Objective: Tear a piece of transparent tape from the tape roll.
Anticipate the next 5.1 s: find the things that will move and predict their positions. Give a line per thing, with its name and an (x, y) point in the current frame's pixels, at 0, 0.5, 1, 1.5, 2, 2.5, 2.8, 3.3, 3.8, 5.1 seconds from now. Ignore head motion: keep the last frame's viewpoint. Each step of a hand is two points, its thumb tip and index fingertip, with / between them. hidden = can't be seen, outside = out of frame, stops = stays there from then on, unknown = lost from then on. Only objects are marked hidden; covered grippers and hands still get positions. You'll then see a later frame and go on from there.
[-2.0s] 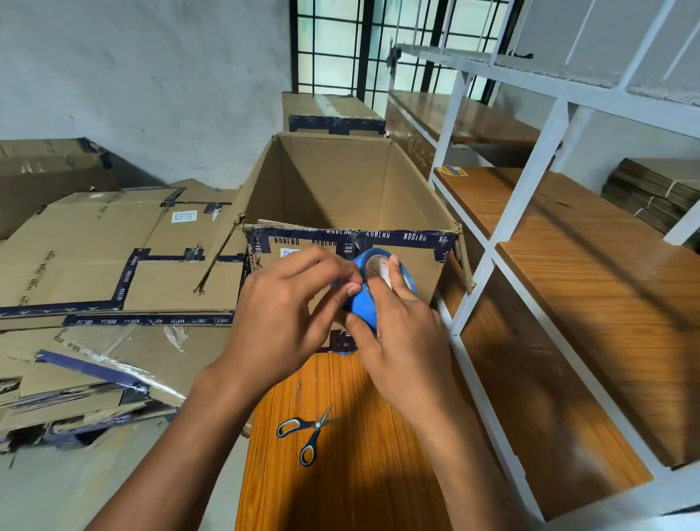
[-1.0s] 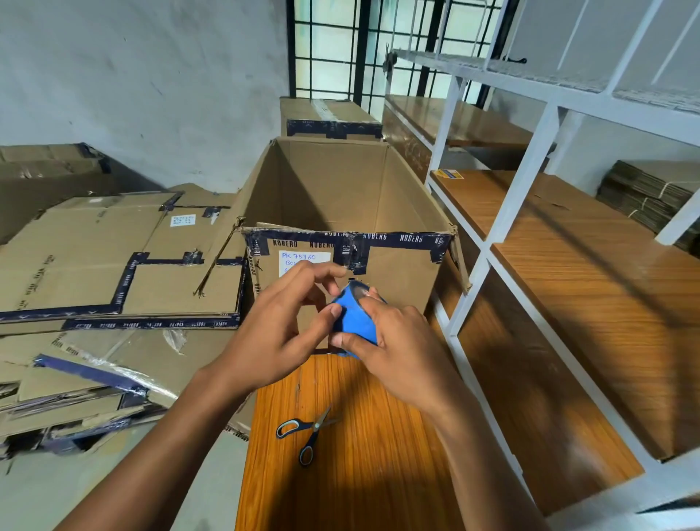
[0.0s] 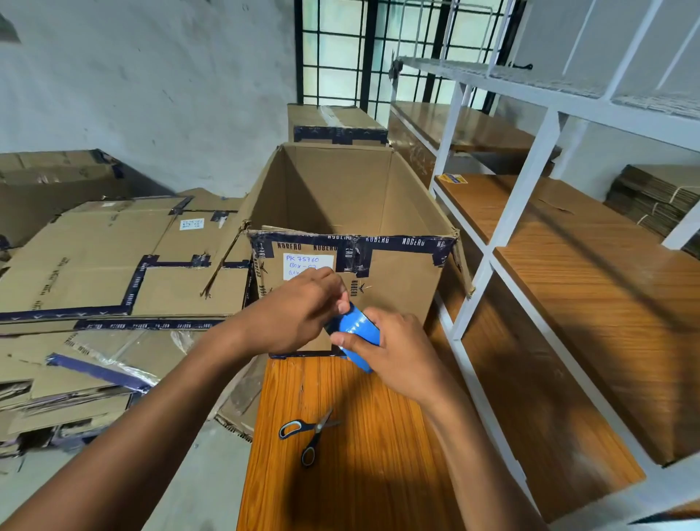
blue tape roll: (357, 336) (355, 354) (356, 353) (357, 350) (354, 371) (360, 387) (369, 397) (375, 424) (374, 435) (379, 403)
strip of transparent tape with blue print: hidden hidden hidden hidden (349, 334) (355, 340) (371, 348) (378, 370) (380, 376) (382, 363)
left hand: (346, 303)/(342, 307) (342, 324)/(348, 322) (344, 317)/(350, 319) (342, 312)/(350, 308) (333, 314)/(361, 287) (350, 312)/(375, 285) (365, 315)/(395, 293) (375, 336)/(405, 317) (378, 343)/(409, 316) (356, 342)/(365, 311)
right hand: (333, 331)/(354, 336) (342, 354)/(348, 347) (343, 354)/(342, 341) (338, 346)/(346, 335) (342, 364)/(348, 364) (352, 398)/(356, 388) (364, 398)/(368, 398) (370, 407)/(377, 409) (366, 422)/(387, 413) (384, 352)/(383, 348)

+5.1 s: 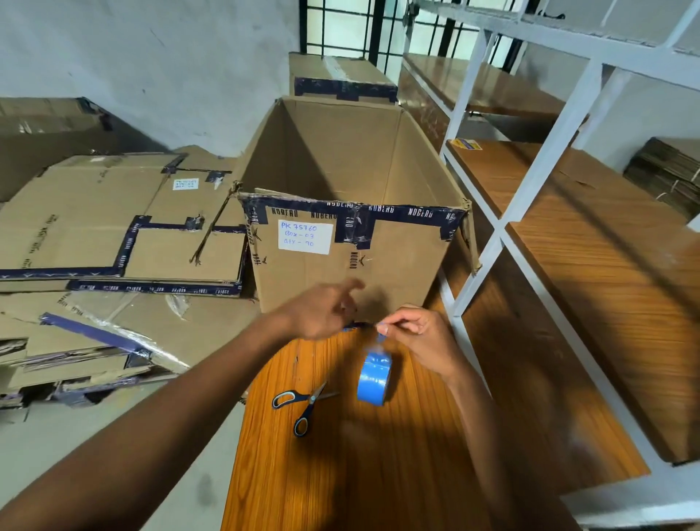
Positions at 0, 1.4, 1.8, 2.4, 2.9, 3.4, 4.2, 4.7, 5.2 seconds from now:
black-handled scissors: (304, 404) (307, 403) (309, 399) (315, 357) (341, 350) (327, 349) (321, 420) (324, 421) (316, 419)
strip of transparent tape with blue print: (380, 342) (380, 340) (381, 340) (382, 342) (381, 339) (385, 330) (372, 318) (365, 316) (350, 290)
left hand: (353, 318)/(364, 286) (302, 401)/(294, 382) (304, 415)/(297, 392) (303, 370)/(313, 342) (329, 357)/(335, 332) (314, 357)/(308, 345) (300, 415)/(301, 402) (333, 389)/(317, 393) (314, 295)/(337, 302)
right hand: (383, 331)/(381, 326) (393, 322)/(393, 315) (395, 321)/(394, 315) (396, 321)/(395, 316) (394, 320)/(393, 315) (400, 309)/(398, 305) (388, 295)/(387, 292) (380, 295)/(380, 292) (368, 271)/(364, 268)

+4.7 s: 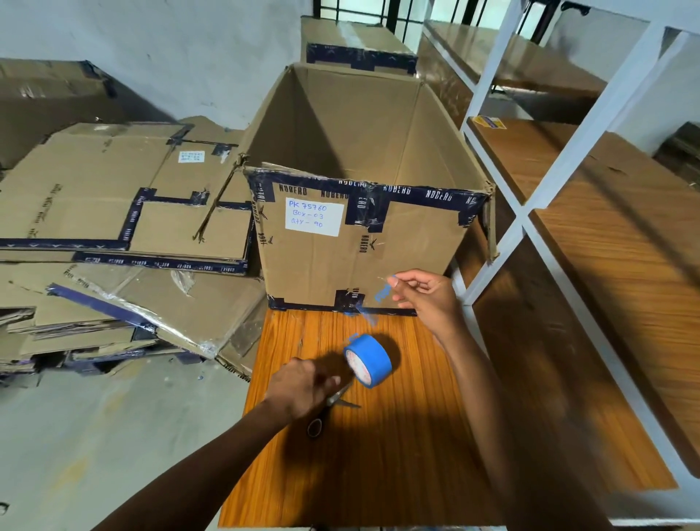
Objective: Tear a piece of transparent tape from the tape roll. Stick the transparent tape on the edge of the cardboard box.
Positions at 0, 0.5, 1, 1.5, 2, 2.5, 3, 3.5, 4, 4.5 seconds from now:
strip of transparent tape with blue print: (374, 303) (360, 275) (346, 281) (341, 260) (222, 263) (179, 273) (178, 255) (260, 214) (325, 170) (318, 129)
left hand: (338, 374)/(321, 377) (322, 279)/(346, 287) (315, 302)/(316, 294) (288, 260)/(274, 229) (229, 205)/(239, 139) (174, 197)/(209, 129) (123, 192)/(162, 119) (182, 191)/(188, 140) (255, 144)/(241, 110) (277, 117)/(229, 60)
right hand: (392, 282)/(392, 278) (380, 256)/(376, 253) (384, 266)/(378, 259) (383, 260)/(398, 240) (332, 249)/(284, 279) (237, 272)/(153, 295) (210, 300)/(196, 296) (324, 232)/(321, 226) (393, 166)/(390, 158) (362, 127)/(360, 124)

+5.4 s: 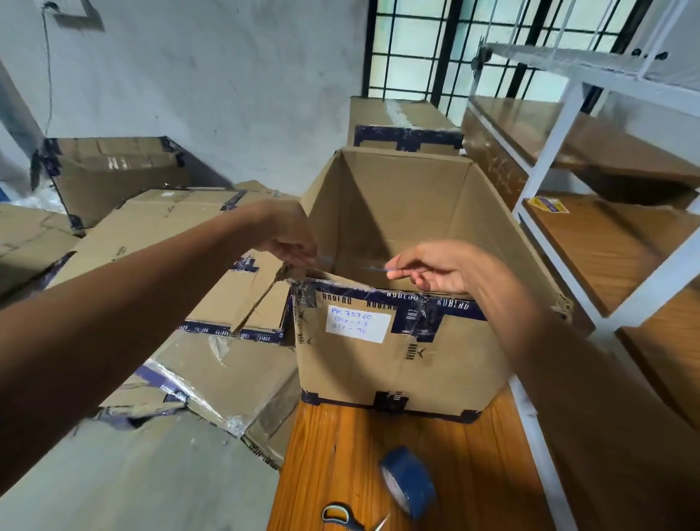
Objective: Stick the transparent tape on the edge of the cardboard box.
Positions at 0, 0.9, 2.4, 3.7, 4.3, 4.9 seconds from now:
strip of transparent tape with blue print: (352, 265) (354, 281) (364, 273) (357, 263) (366, 271) (362, 268)
left hand: (309, 252)/(312, 251) (311, 267)/(314, 272) (336, 270)/(334, 268) (340, 267)/(353, 243) (357, 278)/(363, 271) (343, 273)/(344, 270)
right hand: (395, 271)/(389, 274) (395, 284)/(386, 292) (399, 283)/(393, 288) (373, 283)/(373, 282) stops

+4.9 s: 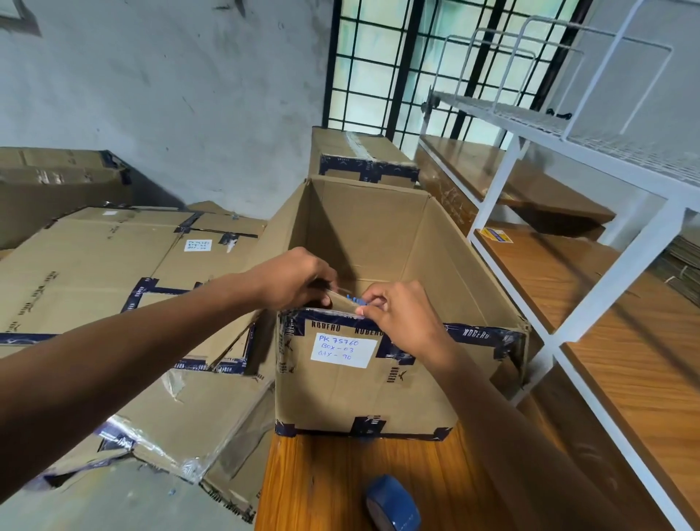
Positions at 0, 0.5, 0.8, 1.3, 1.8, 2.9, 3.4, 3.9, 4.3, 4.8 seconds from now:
strip of transparent tape with blue print: (348, 296) (348, 294) (345, 301) (338, 311) (338, 318) (335, 322) (334, 321) stops
left hand: (329, 300)/(330, 298) (317, 293)/(320, 290) (309, 298)/(317, 297) (300, 308)/(310, 305) (296, 321)/(306, 310) (282, 327)/(294, 315) (280, 324)/(288, 317) (274, 337)/(297, 313) (277, 336)/(293, 313) (300, 305)/(293, 297)
right hand: (360, 309)/(360, 307) (374, 308)/(372, 305) (378, 311)/(374, 308) (373, 321)/(370, 316) (371, 323)/(374, 324) (374, 329)/(377, 328) (377, 332)/(376, 326) (377, 338)/(373, 323) (366, 330)/(379, 332) (360, 311)/(369, 315)

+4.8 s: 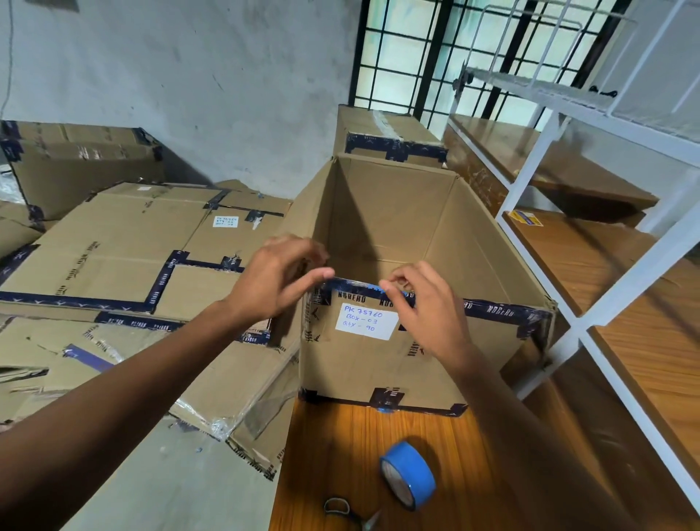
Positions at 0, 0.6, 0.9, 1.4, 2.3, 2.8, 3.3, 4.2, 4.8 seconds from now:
left hand: (330, 273)/(322, 266) (330, 286)/(315, 284) (336, 287)/(319, 285) (342, 285)/(321, 284) (350, 287)/(324, 283) (359, 284)/(330, 286) (352, 286)/(345, 281) (348, 283)/(355, 283) (344, 287)/(352, 289)
right hand: (387, 282)/(395, 286) (380, 294)/(390, 297) (377, 292)/(386, 295) (364, 289)/(382, 298) (368, 294)/(374, 295) (369, 286)/(373, 293) (361, 287)/(363, 285) (363, 288)/(368, 288) (358, 290)/(366, 290)

